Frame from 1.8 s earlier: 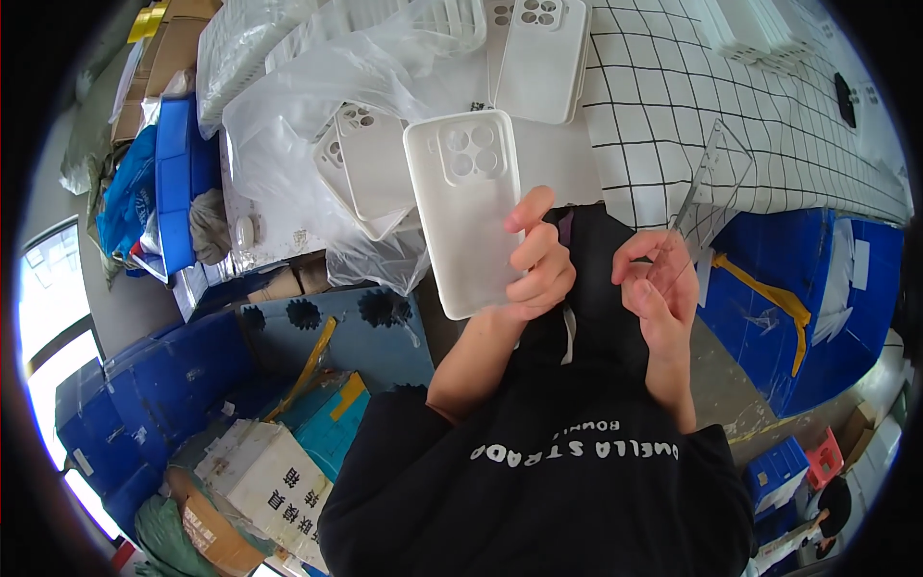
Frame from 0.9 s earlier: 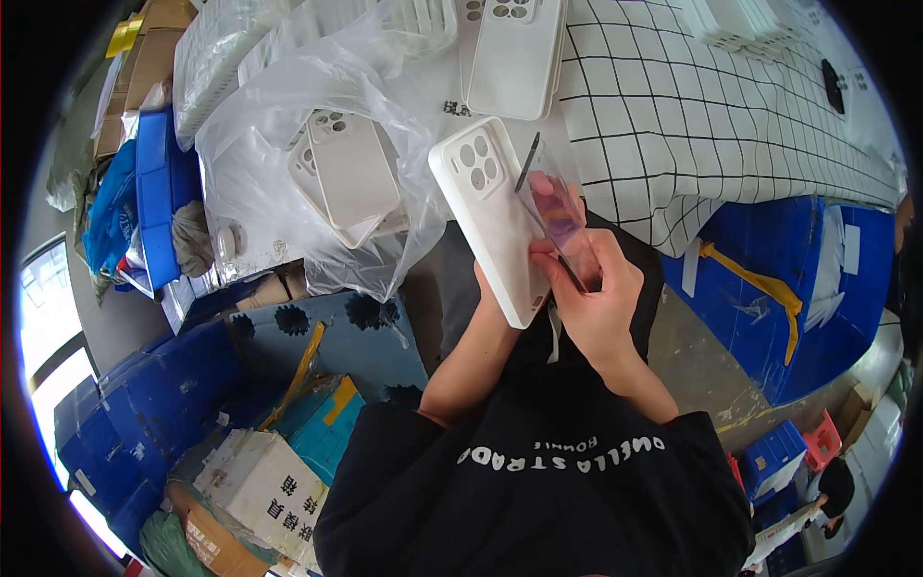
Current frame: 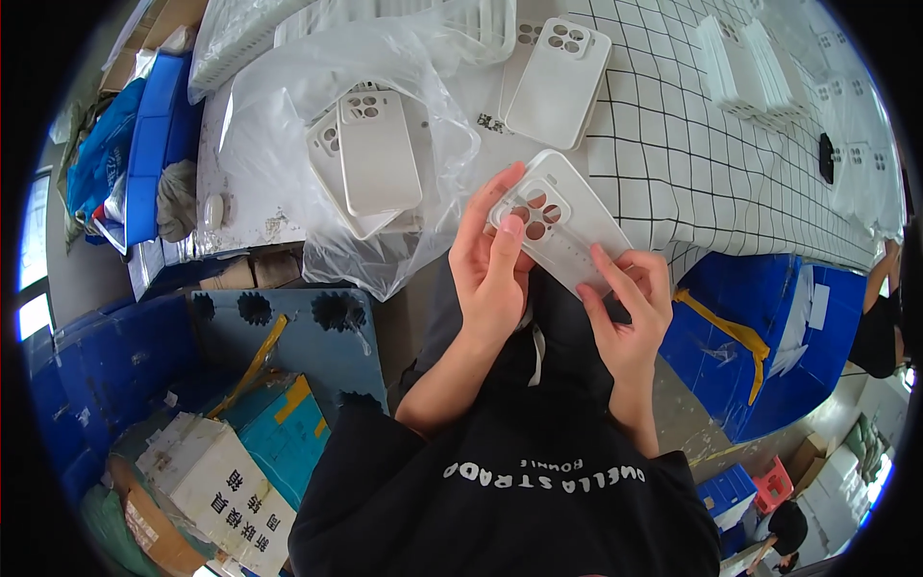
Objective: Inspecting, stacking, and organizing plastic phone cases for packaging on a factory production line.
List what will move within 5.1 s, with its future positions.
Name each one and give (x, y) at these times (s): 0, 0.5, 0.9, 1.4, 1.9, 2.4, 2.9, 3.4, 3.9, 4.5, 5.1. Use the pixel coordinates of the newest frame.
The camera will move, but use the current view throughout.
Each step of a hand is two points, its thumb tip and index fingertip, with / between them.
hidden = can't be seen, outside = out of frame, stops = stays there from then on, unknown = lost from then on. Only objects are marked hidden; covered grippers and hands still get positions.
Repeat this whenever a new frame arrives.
clear plastic ruler: (573, 257) (561, 248) (546, 242) (540, 246) (719, 248) (754, 269) (777, 284) (767, 280) (735, 243) (713, 213) (598, 232)
white phone case: (562, 225) (551, 211) (542, 207) (538, 211) (593, 228) (726, 153) (731, 57) (737, 62) stops
white phone case: (558, 82) (558, 82) (558, 82) (558, 82) (558, 82) (558, 82) (558, 82) (558, 82) (566, 111) (543, 197) (582, 208)
left hand: (518, 224)/(506, 167) (495, 215)/(476, 166) (478, 210)/(458, 160) (465, 209)/(445, 157) (551, 203)/(511, 144) (711, 156)/(696, 121) (711, 41)/(693, 38) (666, 53)/(636, 5) (596, 102)/(546, 22) (499, 169)/(474, 131) (523, 186)/(524, 143)
right hand: (584, 288)/(597, 248) (571, 285)/(587, 245) (599, 279)/(618, 253) (603, 279)/(616, 260) (673, 288)/(677, 248) (724, 234)/(728, 222) (731, 290)/(736, 279) (721, 291)/(722, 283) (685, 273)/(684, 264) (635, 260)/(664, 226) (612, 264)/(622, 236)

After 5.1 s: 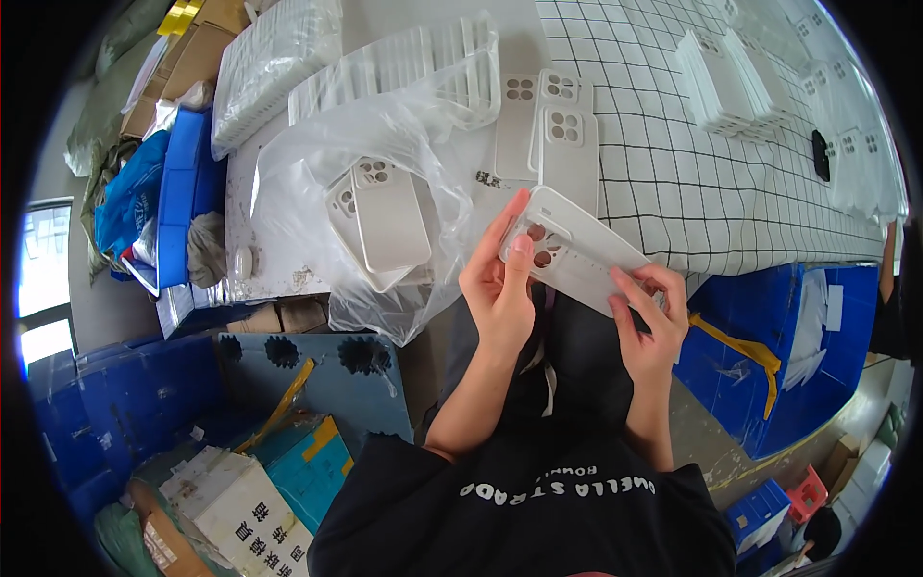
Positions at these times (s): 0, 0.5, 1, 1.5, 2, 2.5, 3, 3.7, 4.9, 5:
clear plastic ruler: (594, 273) (601, 275) (595, 275) (581, 274) (744, 240) (794, 356) (824, 454) (795, 542) (676, 220) (688, 250)
white phone case: (577, 252) (586, 253) (584, 250) (560, 252) (606, 249) (712, 66) (714, 70) (722, 79) stops
white phone case: (568, 162) (568, 162) (568, 162) (568, 162) (568, 162) (568, 162) (568, 162) (568, 162) (574, 236) (573, 237)
left hand: (519, 239)/(518, 198) (517, 234)/(516, 197) (520, 235)/(517, 199) (489, 225)/(488, 190) (572, 209)/(543, 163) (701, 16)/(671, 3) (697, 32)/(660, 17) outside (524, 235)/(503, 191) (498, 220)/(494, 175)
right hand: (610, 300)/(615, 274) (619, 304)/(631, 284) (618, 305)/(629, 288) (636, 302)/(646, 278) (694, 311)/(700, 290) (744, 381)/(750, 368) unknown

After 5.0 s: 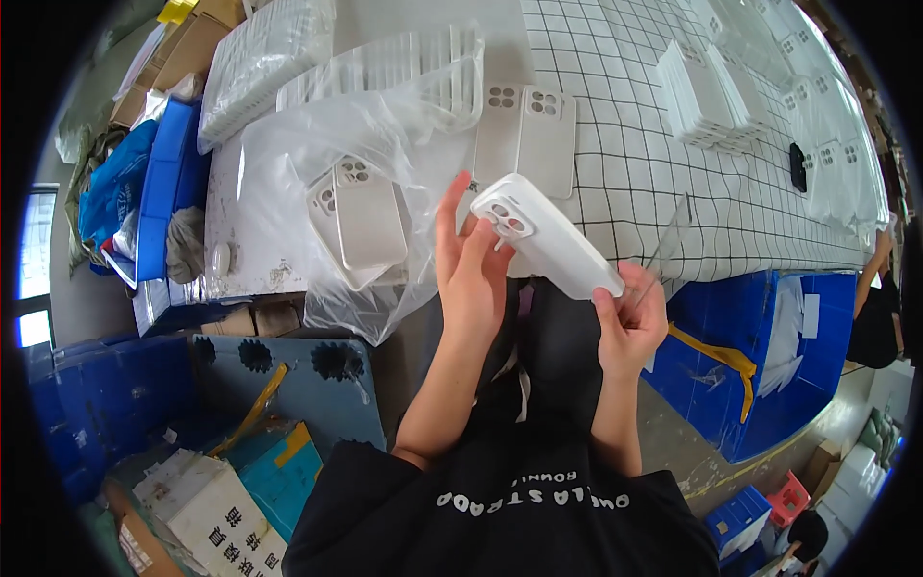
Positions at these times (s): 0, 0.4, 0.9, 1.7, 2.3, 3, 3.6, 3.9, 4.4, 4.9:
clear plastic ruler: (660, 252) (512, 419) (686, 255) (569, 281) (552, 273) (701, 268) (760, 213) (750, 274) (742, 298) (704, 259)
white phone case: (547, 238) (497, 276) (549, 252) (562, 251) (545, 251) (574, 256) (658, 131) (686, 77) (700, 87) (700, 87)
white phone case: (547, 140) (547, 140) (547, 140) (547, 140) (547, 140) (547, 140) (547, 140) (547, 140) (547, 140) (528, 172)
left hand: (474, 219)/(472, 177) (409, 231)/(460, 180) (464, 220)/(484, 210) (496, 231)/(506, 198) (463, 217)/(475, 190) (554, 233)/(536, 201) (662, 168)/(636, 126) (685, 86)/(670, 65) (633, 105)/(606, 65) (542, 137)/(518, 109)
right hand: (595, 290)/(607, 272) (558, 346)/(544, 344) (620, 297)/(631, 269) (584, 308)/(587, 283) (612, 296)/(622, 276) (640, 294)/(645, 285) (707, 192)/(701, 186) (717, 250)/(711, 237) (707, 291)/(706, 279) (649, 302)/(643, 282)

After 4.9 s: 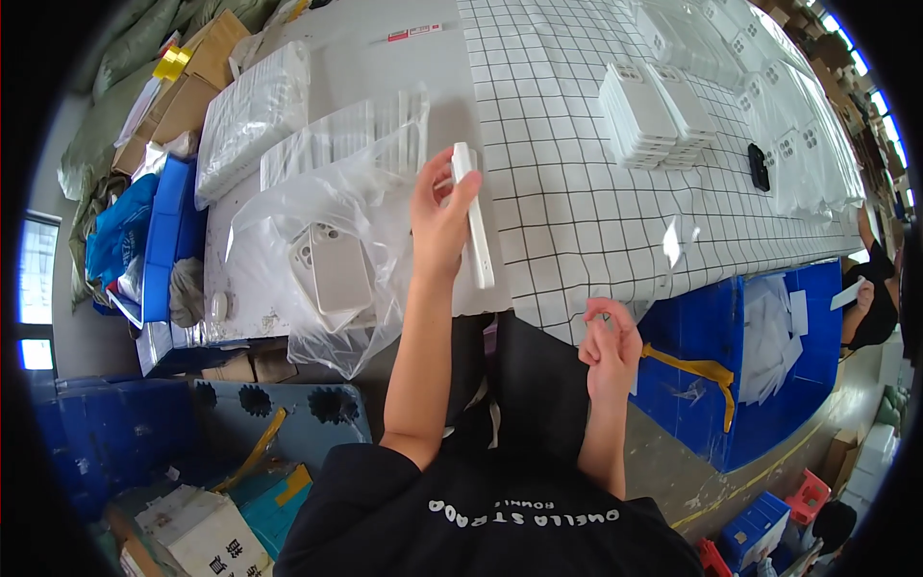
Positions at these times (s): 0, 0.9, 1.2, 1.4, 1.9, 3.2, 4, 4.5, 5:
clear plastic ruler: (649, 274) (585, 291) (569, 282) (527, 308) (522, 315) (543, 311) hidden hidden hidden
white phone case: (473, 216) (489, 329) (500, 300) (491, 297) (509, 298) (539, 296) (579, 67) (597, 70) (645, 104)
left hand: (480, 183)/(462, 160) (447, 272)/(453, 260) (429, 258)/(441, 241) (419, 264)/(428, 241) (442, 275)/(456, 252) (480, 278)/(486, 253) (564, 50)/(557, 54) (582, 55)/(570, 55) (543, 174)/(546, 160)
right hand: (597, 322)/(591, 305) (545, 339)/(537, 312) (593, 335)/(594, 315) (571, 350)/(576, 332) (550, 333)/(552, 313) (567, 341)/(576, 316) (627, 328)/(621, 315) (643, 318)/(639, 305) (612, 361)/(621, 353)

